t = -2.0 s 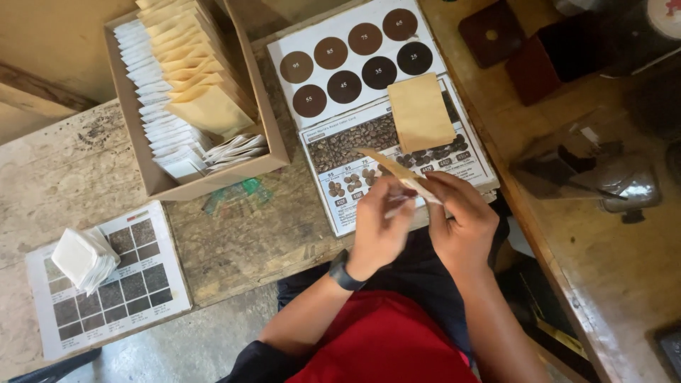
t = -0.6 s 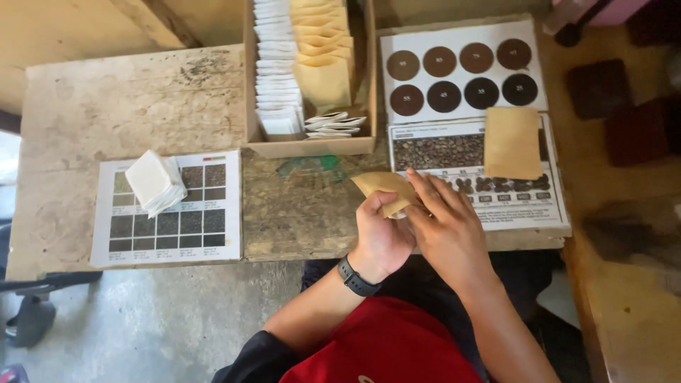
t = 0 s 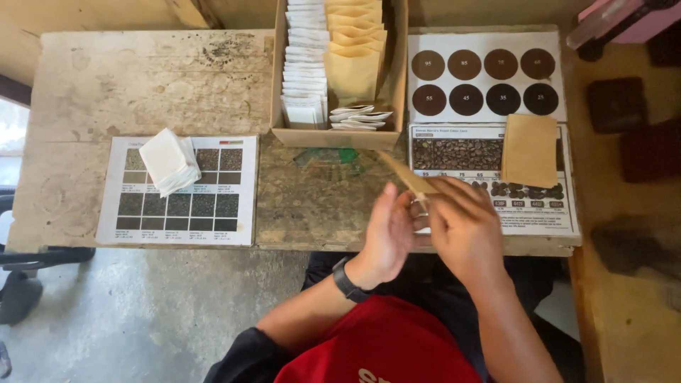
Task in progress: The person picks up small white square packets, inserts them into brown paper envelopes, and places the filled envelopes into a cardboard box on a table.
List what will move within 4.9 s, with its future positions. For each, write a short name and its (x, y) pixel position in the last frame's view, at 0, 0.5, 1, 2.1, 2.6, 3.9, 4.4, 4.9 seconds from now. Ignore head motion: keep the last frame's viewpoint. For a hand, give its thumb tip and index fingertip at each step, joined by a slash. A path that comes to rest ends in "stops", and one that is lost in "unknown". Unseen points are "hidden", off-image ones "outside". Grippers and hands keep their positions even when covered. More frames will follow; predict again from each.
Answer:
brown paper envelope: (404, 174) (393, 179) (372, 191) (421, 148) (356, 74) (356, 88) (359, 116) (359, 116)
small white square packet: (421, 199) (406, 197) hidden hidden hidden hidden hidden hidden
small white square packet: hidden hidden hidden hidden hidden hidden (355, 112) (365, 97)
left hand: (396, 189)/(435, 198) (409, 207)/(404, 223) (386, 215)/(379, 234) (366, 123)/(354, 110) (395, 145)/(361, 122) (345, 115)/(350, 116) (337, 111)/(343, 110) (342, 87)/(359, 85)
right hand: (429, 201)/(424, 206) (415, 204)/(411, 205) (399, 206)/(394, 213) (453, 156)/(468, 137) (383, 65)/(380, 66) (384, 99)/(375, 76) (389, 96)/(386, 78) (382, 114)/(395, 77)

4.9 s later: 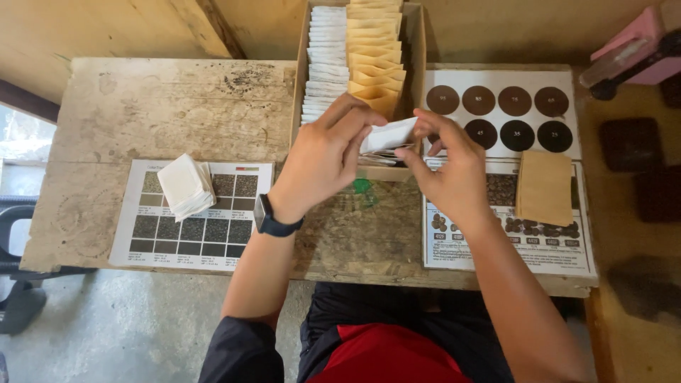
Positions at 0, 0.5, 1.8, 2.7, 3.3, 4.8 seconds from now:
brown paper envelope: (545, 187) (545, 187) (555, 183) (592, 190) (597, 208) (533, 229)
small white square packet: (388, 135) (462, 206) (555, 252) (599, 264) (647, 277) (647, 277)
left hand: (367, 127)/(383, 125) (441, 214)/(447, 167) (515, 212)/(514, 212) (559, 225)/(554, 225) (580, 225)/(543, 179) (525, 212)/(530, 187)
right hand: (402, 149)/(417, 116) (450, 219)/(459, 218) (515, 264)/(548, 248) (563, 224)/(564, 219) (577, 230)/(580, 223) (536, 257)/(526, 274)

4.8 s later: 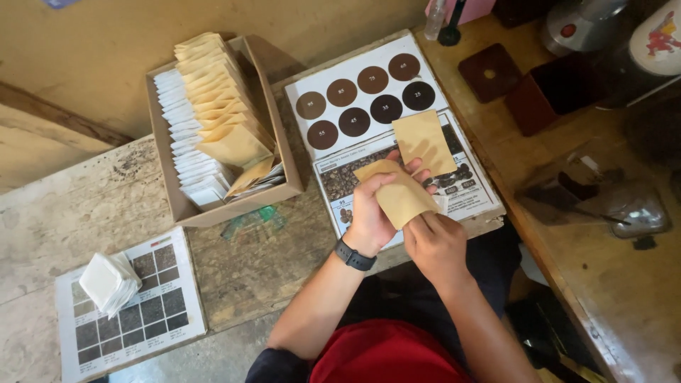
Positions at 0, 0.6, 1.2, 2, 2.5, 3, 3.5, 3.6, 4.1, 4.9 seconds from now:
brown paper envelope: (396, 193) (388, 192) (391, 197) (397, 191) (391, 186) (372, 183) (371, 184) (372, 183) (379, 182) (377, 184)
small white square packet: (439, 204) (439, 204) (439, 204) (439, 204) (439, 204) (421, 214) (418, 209) (417, 208) (437, 194) (406, 210)
left hand: (397, 177)/(401, 152) (387, 174)/(393, 150) (387, 173)/(393, 152) (384, 174)/(399, 155) (368, 167)/(384, 155) (335, 164)/(364, 165) (332, 163)/(360, 170) (333, 164)/(361, 170) (338, 164)/(369, 173) (343, 167)/(367, 175)
right hand: (419, 214)/(417, 233) (401, 224)/(406, 241) (401, 230)/(403, 241) (388, 225)/(412, 242) (406, 225)/(410, 215) (426, 229)/(438, 189) (424, 221)/(437, 193) (424, 216)/(434, 192) (446, 199)/(458, 195) (429, 205)/(425, 202)

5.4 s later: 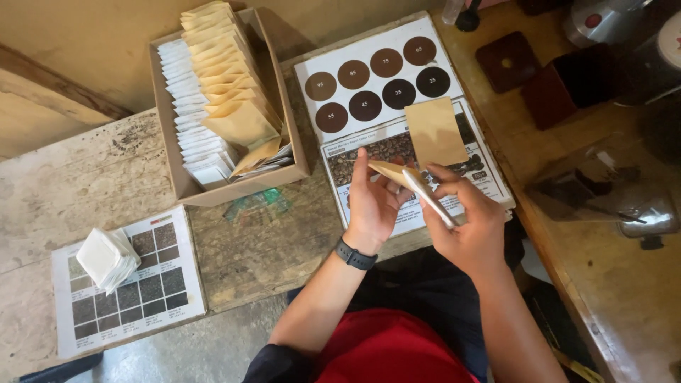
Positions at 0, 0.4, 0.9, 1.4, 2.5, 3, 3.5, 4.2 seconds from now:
brown paper envelope: (393, 173) (405, 161) (401, 163) (409, 154) (416, 155) (422, 151) (409, 162) (418, 156)
small white square packet: (429, 197) (456, 183) (456, 184) (455, 193) (455, 187) (461, 188) (450, 183) (448, 180)
left hand: (361, 152)/(380, 160) (411, 165)/(394, 160) (436, 195)/(416, 187) (430, 188)/(425, 192) (432, 188)/(429, 194) (438, 185)/(434, 192) (441, 189)/(442, 196) (439, 182)/(441, 186)
right hand: (423, 194)/(435, 198) (447, 182)/(463, 183) (444, 185)/(460, 189) (443, 186)/(448, 169) (445, 181)/(441, 169) (450, 177)/(459, 180) (442, 181)/(442, 176) (449, 176)/(447, 175)

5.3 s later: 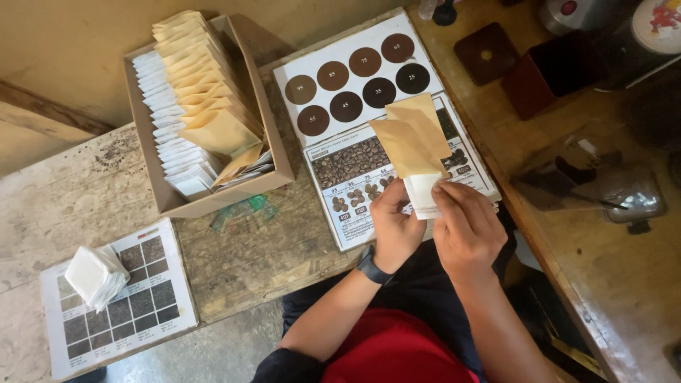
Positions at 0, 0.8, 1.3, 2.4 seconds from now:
brown paper envelope: (405, 148) (408, 145) (412, 153) (396, 166)
left hand: (429, 189)/(425, 192) (427, 187)/(428, 187) (435, 185)/(436, 184) (406, 169)/(417, 158)
right hand: (444, 184)/(429, 188) (451, 182)/(433, 188) (450, 172)/(439, 182) (423, 194)/(414, 195)

